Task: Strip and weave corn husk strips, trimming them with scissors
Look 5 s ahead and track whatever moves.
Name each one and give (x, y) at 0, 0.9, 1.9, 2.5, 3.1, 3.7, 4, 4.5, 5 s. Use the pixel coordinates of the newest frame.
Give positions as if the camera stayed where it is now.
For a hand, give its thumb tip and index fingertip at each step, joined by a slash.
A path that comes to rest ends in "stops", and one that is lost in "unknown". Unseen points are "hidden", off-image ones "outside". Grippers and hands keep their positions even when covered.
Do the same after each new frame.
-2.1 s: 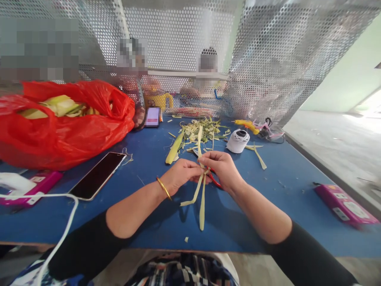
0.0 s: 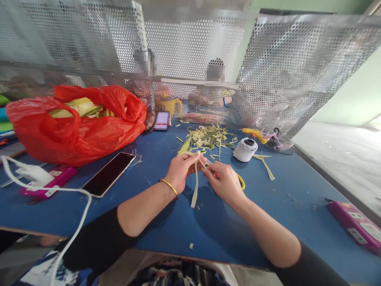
woven corn husk strips: (198, 161) (197, 164) (202, 158) (209, 173) (196, 164) (193, 161) (198, 162) (202, 162) (194, 156)
left hand: (203, 153)/(203, 157) (210, 167)/(205, 170) (204, 155)/(205, 158) (217, 180)/(217, 185) (202, 156)/(205, 164) (195, 153)/(201, 155) (204, 155)/(208, 161) (205, 154)/(211, 160) (193, 148)/(201, 152)
right hand: (203, 168)/(207, 179) (212, 161)/(207, 168) (209, 159)/(211, 169) (204, 162)/(207, 173) (203, 175)/(200, 178) (193, 182)/(185, 180) (198, 177)/(192, 182) (205, 160)/(211, 166) (206, 170)/(199, 167)

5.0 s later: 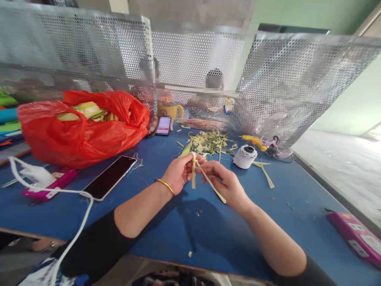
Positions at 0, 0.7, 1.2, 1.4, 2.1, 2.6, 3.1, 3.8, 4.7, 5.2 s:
woven corn husk strips: (195, 160) (204, 168) (208, 172) (209, 172) (206, 168) (206, 168) (207, 167) (208, 169) (214, 179) (216, 186)
left hand: (195, 153)/(202, 157) (209, 159)/(209, 172) (218, 170)/(209, 186) (217, 171)/(208, 181) (215, 171)/(208, 178) (207, 167)/(204, 176) (211, 168)/(205, 175) (212, 170)/(205, 178) (213, 186)/(209, 196) (216, 194)/(210, 200)
right hand: (206, 174)/(200, 172) (210, 169)/(207, 172) (214, 170)/(217, 178) (212, 172)/(217, 178) (209, 166)/(213, 169) (212, 164)/(214, 171) (216, 169)/(221, 179) (214, 172)/(219, 181) (210, 165)/(216, 175) (221, 152)/(224, 165)

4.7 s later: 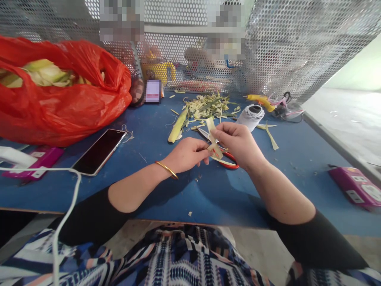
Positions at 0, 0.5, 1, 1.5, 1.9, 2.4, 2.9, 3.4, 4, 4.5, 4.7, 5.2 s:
woven corn husk strips: (213, 146) (215, 152) (208, 140) (209, 139) (193, 128) (197, 128) (193, 127) (195, 133) (200, 135) (209, 143) (210, 149) (212, 156)
left hand: (212, 153)/(208, 163) (216, 161)/(209, 168) (215, 144)/(213, 150) (218, 145)/(211, 152) (207, 126)/(203, 131) (205, 128)/(205, 130) (201, 125)/(202, 127) (207, 130)/(201, 134) (206, 128)/(207, 134) (215, 143)/(211, 148) (219, 147)/(215, 154) (224, 156)/(221, 162)
right hand: (209, 131)/(216, 141) (222, 112)/(226, 128) (223, 113)/(227, 120) (211, 125)/(216, 135) (199, 140)/(205, 151) (201, 149)/(207, 154) (195, 153)/(202, 158) (210, 124)/(214, 131) (219, 115)/(218, 129) (213, 126)/(218, 137) (210, 126)/(215, 135) (204, 133)/(208, 138)

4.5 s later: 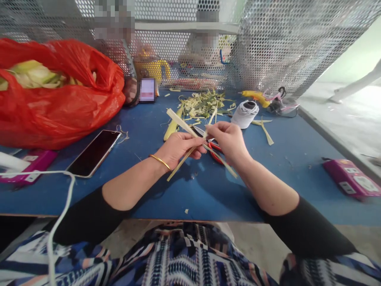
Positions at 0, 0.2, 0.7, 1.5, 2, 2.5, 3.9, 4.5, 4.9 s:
woven corn husk strips: (203, 141) (205, 146) (206, 154) (201, 139) (192, 124) (190, 125) (194, 131) (198, 137) (201, 142)
left hand: (209, 140)/(206, 145) (213, 144)/(210, 151) (218, 153)/(215, 159) (207, 136)/(206, 141) (199, 126)/(200, 126) (198, 126)/(198, 124) (201, 130)/(198, 136) (204, 132)/(202, 142) (205, 140)/(205, 145)
right hand: (207, 123)/(212, 134) (203, 123)/(209, 132) (198, 130)/(202, 136) (206, 123)/(209, 132) (191, 140)/(196, 149) (197, 133)/(204, 145) (198, 125)/(201, 136) (198, 125)/(200, 136) (209, 119)/(212, 130)

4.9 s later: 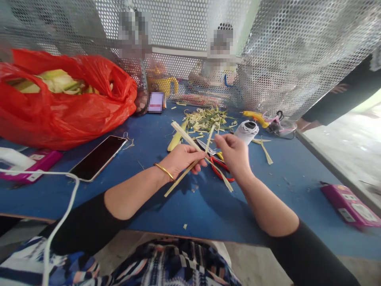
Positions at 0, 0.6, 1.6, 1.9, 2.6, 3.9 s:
woven corn husk strips: (204, 156) (206, 162) (196, 142) (196, 143) (193, 141) (187, 143)
left hand: (208, 154)/(208, 159) (214, 167)/(212, 173) (202, 142)/(202, 139) (203, 145)/(202, 143) (200, 139)/(199, 150) (190, 138)/(196, 131)
right hand: (213, 135)/(215, 146) (204, 146)/(204, 154) (195, 158)/(192, 163) (195, 160)/(193, 167) (210, 138)/(208, 142) (196, 157)/(194, 160)

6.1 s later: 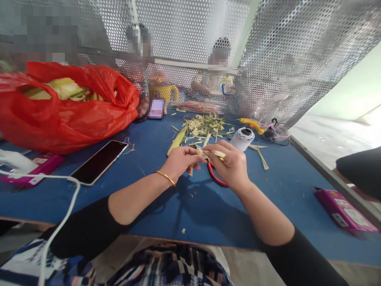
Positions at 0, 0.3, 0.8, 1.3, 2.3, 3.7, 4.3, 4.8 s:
woven corn husk strips: (202, 155) (205, 159) (205, 155) (198, 148) (202, 156) (211, 170) (205, 164) (205, 157)
left hand: (209, 158)/(201, 158) (214, 165)/(208, 164) (209, 160)/(203, 162) (199, 148)/(196, 149) (204, 156)/(201, 159) (213, 177)/(212, 179) (213, 168)/(208, 169) (212, 163)/(206, 167)
right hand: (205, 151)/(200, 153) (205, 149)/(209, 161) (205, 150)/(211, 160) (241, 137)/(240, 138) (212, 149)/(215, 152) (212, 143)/(216, 149) (214, 139)/(215, 144) (203, 147)/(212, 158)

